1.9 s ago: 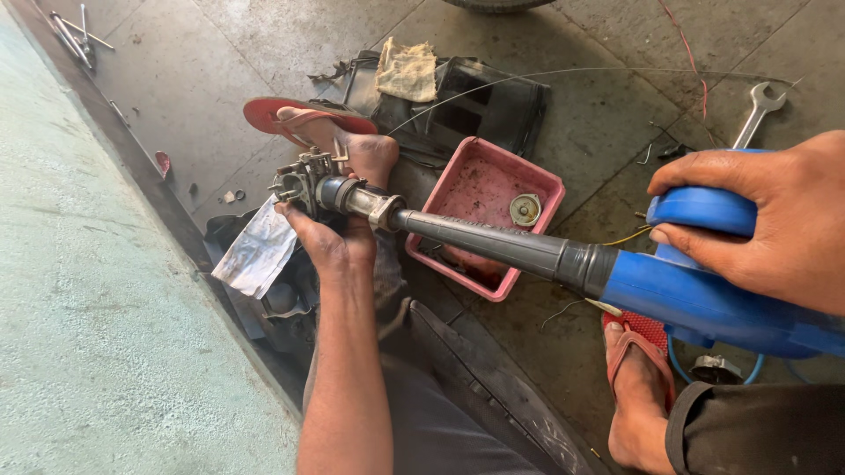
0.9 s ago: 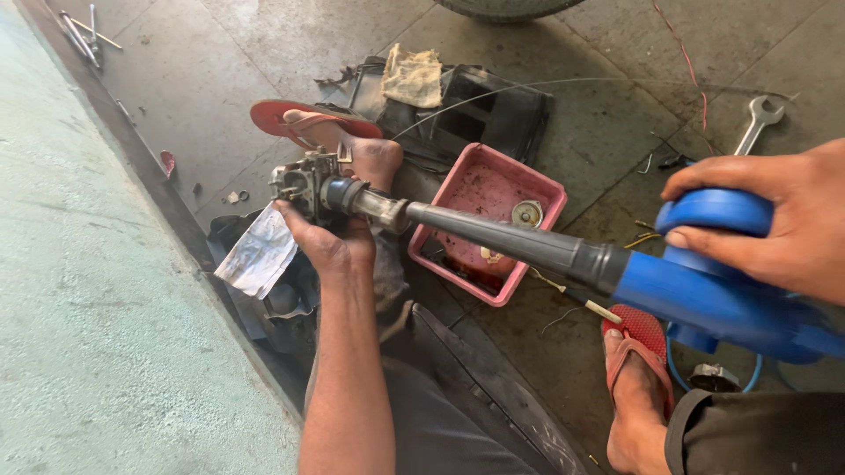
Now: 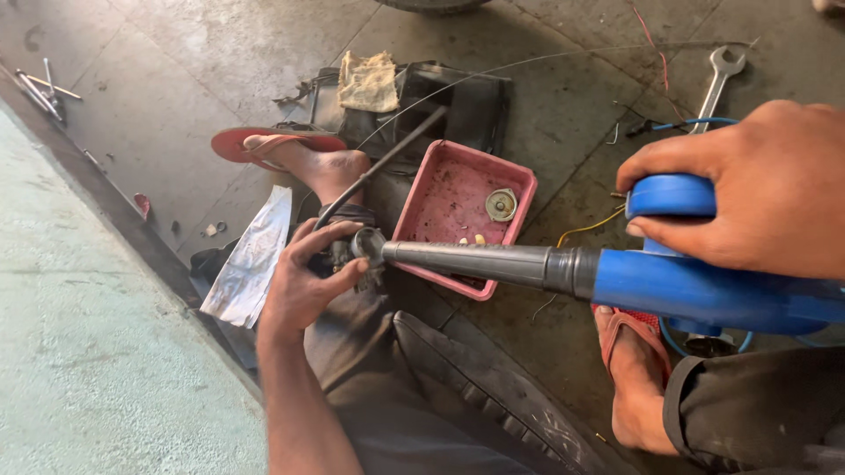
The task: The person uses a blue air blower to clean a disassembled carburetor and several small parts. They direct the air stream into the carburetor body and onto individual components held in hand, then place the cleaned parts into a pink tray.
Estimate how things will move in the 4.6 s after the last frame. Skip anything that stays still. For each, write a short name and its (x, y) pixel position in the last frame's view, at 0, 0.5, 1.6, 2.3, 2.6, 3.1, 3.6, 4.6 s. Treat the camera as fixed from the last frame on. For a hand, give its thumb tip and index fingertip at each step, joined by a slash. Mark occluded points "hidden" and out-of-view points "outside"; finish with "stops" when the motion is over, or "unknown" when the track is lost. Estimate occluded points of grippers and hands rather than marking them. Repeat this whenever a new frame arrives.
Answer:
blue air blower: (634, 277) (618, 280) (600, 285) (600, 298) (601, 296) (587, 281) (558, 276) (552, 286)
metal carburetor body with black hose: (354, 257) (358, 269) (342, 277) (336, 278) (334, 278) (304, 237) (320, 237) (312, 239)
left hand: (368, 270)/(359, 229) (380, 293)/(376, 250) (363, 300)/(359, 255) (356, 302)/(352, 254) (354, 294)/(347, 252) (297, 221)/(285, 197) (269, 225)/(291, 208) (268, 226)/(273, 204)
right hand: (648, 233)/(637, 186) (619, 233)/(612, 190) (602, 235)/(590, 189) (598, 249)/(586, 200) (600, 245)/(583, 194) (597, 229)/(584, 181) (562, 226)/(550, 176) (556, 232)/(551, 178)

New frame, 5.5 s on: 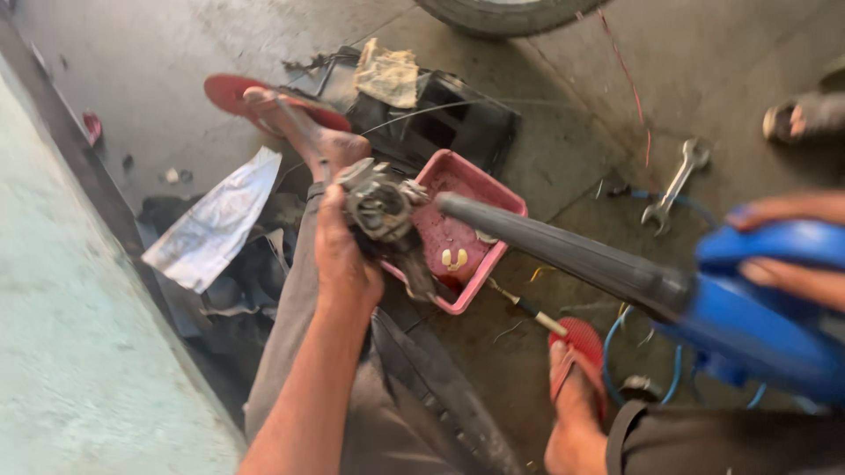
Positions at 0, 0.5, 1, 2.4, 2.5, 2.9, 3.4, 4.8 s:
blue air blower: (706, 310) outside (819, 284) (759, 264) (757, 263) (756, 264) (751, 264) (754, 256)
metal carburetor body with black hose: (380, 214) (464, 262) (494, 306) (556, 374) (558, 374) (549, 377) (550, 378) (551, 368)
left hand: (330, 185)/(352, 168) (405, 227)/(446, 207) (421, 274)/(476, 269) (489, 313)/(555, 314) (490, 313)/(555, 314) (487, 314)/(554, 316) (487, 312)/(554, 314) (499, 307)/(553, 305)
right hand: (741, 277)/(730, 233) outside outside (796, 243)/(798, 197) (795, 243)/(797, 197) (792, 243)/(794, 197) (786, 244)/(788, 198) (789, 234)/(789, 189)

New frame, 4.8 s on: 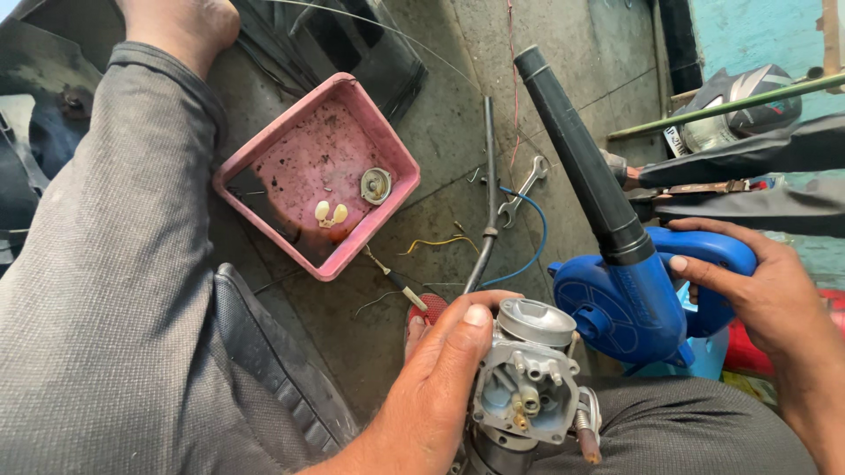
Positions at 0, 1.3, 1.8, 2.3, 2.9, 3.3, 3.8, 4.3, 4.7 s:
blue air blower: (638, 277) (618, 300) (674, 329) (681, 311) (628, 292) (622, 295) (626, 296) (625, 300) (623, 309)
metal carburetor body with black hose: (528, 395) (324, 51) (316, 41) (306, 30) (315, 53) (325, 57) (323, 72) stops
left hand: (473, 313)/(518, 312) (309, 32)/(280, 1) unknown
right hand: (675, 266)/(674, 227) (651, 272)/(659, 240) (663, 287)/(656, 233) (711, 287)/(711, 228) (668, 260)/(685, 216) (663, 260)/(677, 219) (662, 266)/(677, 223) stops

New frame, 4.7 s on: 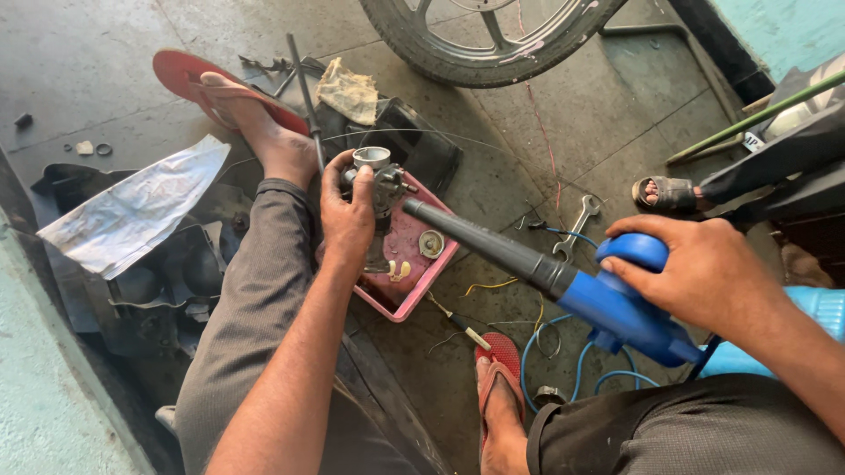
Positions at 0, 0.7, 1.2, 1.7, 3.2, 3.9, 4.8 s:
blue air blower: (588, 297) (590, 296) (586, 297) (584, 299) (586, 298) (584, 301) (611, 304)
left hand: (368, 169)/(359, 154) (367, 172)/(359, 155) (369, 173)/(357, 153) (368, 172)/(356, 153) (369, 173)/(355, 153) (369, 173)/(357, 153) (330, 162)/(359, 147)
right hand: (605, 261)/(615, 232) (607, 266)/(616, 236) (603, 265)/(612, 236) (600, 268)/(609, 239) (605, 265)/(614, 234) (601, 268)/(612, 238) (639, 274)/(648, 247)

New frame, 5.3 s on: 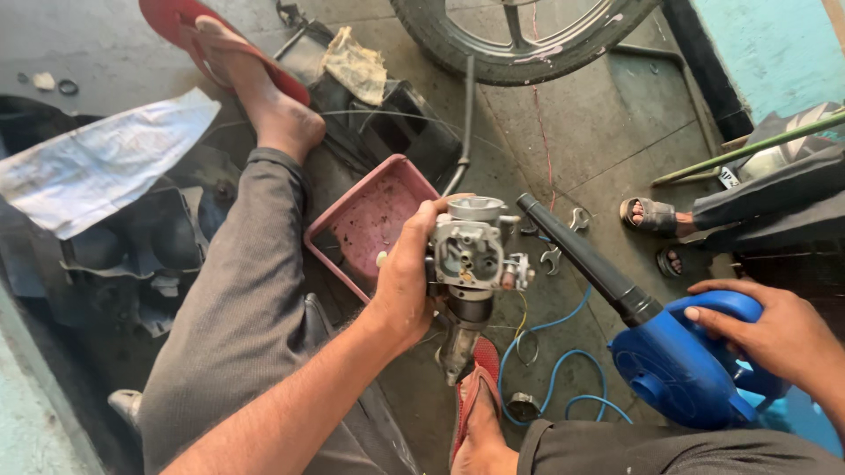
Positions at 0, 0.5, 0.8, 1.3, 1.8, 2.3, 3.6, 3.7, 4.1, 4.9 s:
blue air blower: (656, 330) (643, 322) (640, 320) (639, 321) (636, 317) (635, 319) (617, 345) (615, 346) (614, 339) (617, 355)
metal carburetor body with black hose: (470, 260) (462, 257) (462, 254) (462, 251) (460, 245) (457, 243) (409, 198) (408, 197) (406, 194) (376, 197)
left hand: (426, 206)/(471, 202) (415, 202)/(468, 195) (412, 201)/(457, 204) (405, 206)/(444, 209) (404, 203)/(449, 197) (409, 202)/(441, 187) (380, 166)/(377, 149) (381, 167)/(375, 148) (385, 167)/(368, 146) (325, 159)/(380, 173)
right hand: (687, 314)/(694, 299) (673, 305)/(680, 287) (670, 304)/(675, 284) (670, 303)/(672, 282) (665, 300)/(670, 283) (665, 299)/(671, 282) (637, 316)/(645, 286) (636, 316)/(644, 285) (639, 310)/(647, 279) (646, 329)/(643, 296)

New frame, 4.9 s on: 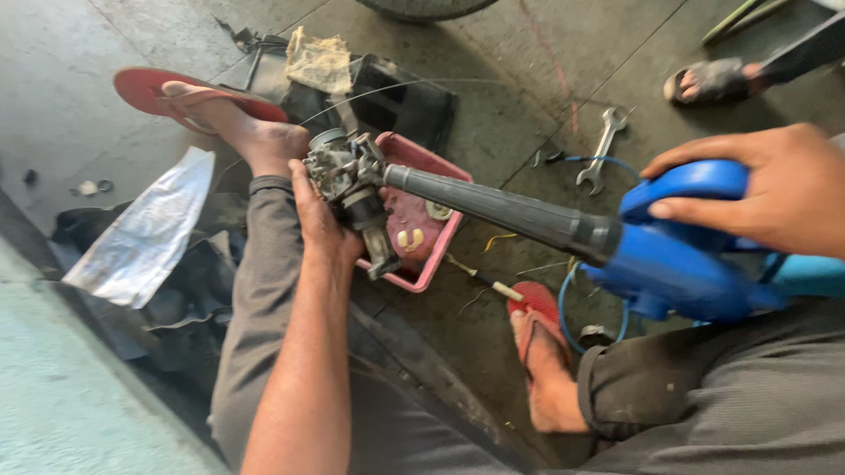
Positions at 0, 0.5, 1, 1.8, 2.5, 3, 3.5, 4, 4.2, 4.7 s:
blue air blower: (640, 253) (665, 270) (665, 253) outside outside outside (840, 253) (808, 210) (749, 217) (651, 222)
metal carburetor body with black hose: (346, 177) (351, 217) (361, 224) (502, 209) (681, 197) (665, 205) (649, 213) stops
small brass jet: hidden (533, 210) (533, 210) (533, 210) (533, 210) (533, 210) (530, 198) (528, 184) (469, 135) (389, 156)
left hand: (292, 159)/(347, 152) (320, 172)/(369, 172) (347, 179)/(373, 187) (460, 175)/(488, 181) (701, 203)/(684, 189) (685, 216)/(674, 208) (576, 196)/(574, 183) (546, 168)/(545, 166) (494, 128)/(499, 123) (406, 135)/(417, 132)
right hand: (664, 216)/(656, 179) (683, 227)/(674, 192) (683, 217)/(677, 179) outside outside outside outside outside (786, 186)/(783, 158) (673, 182)/(677, 150)

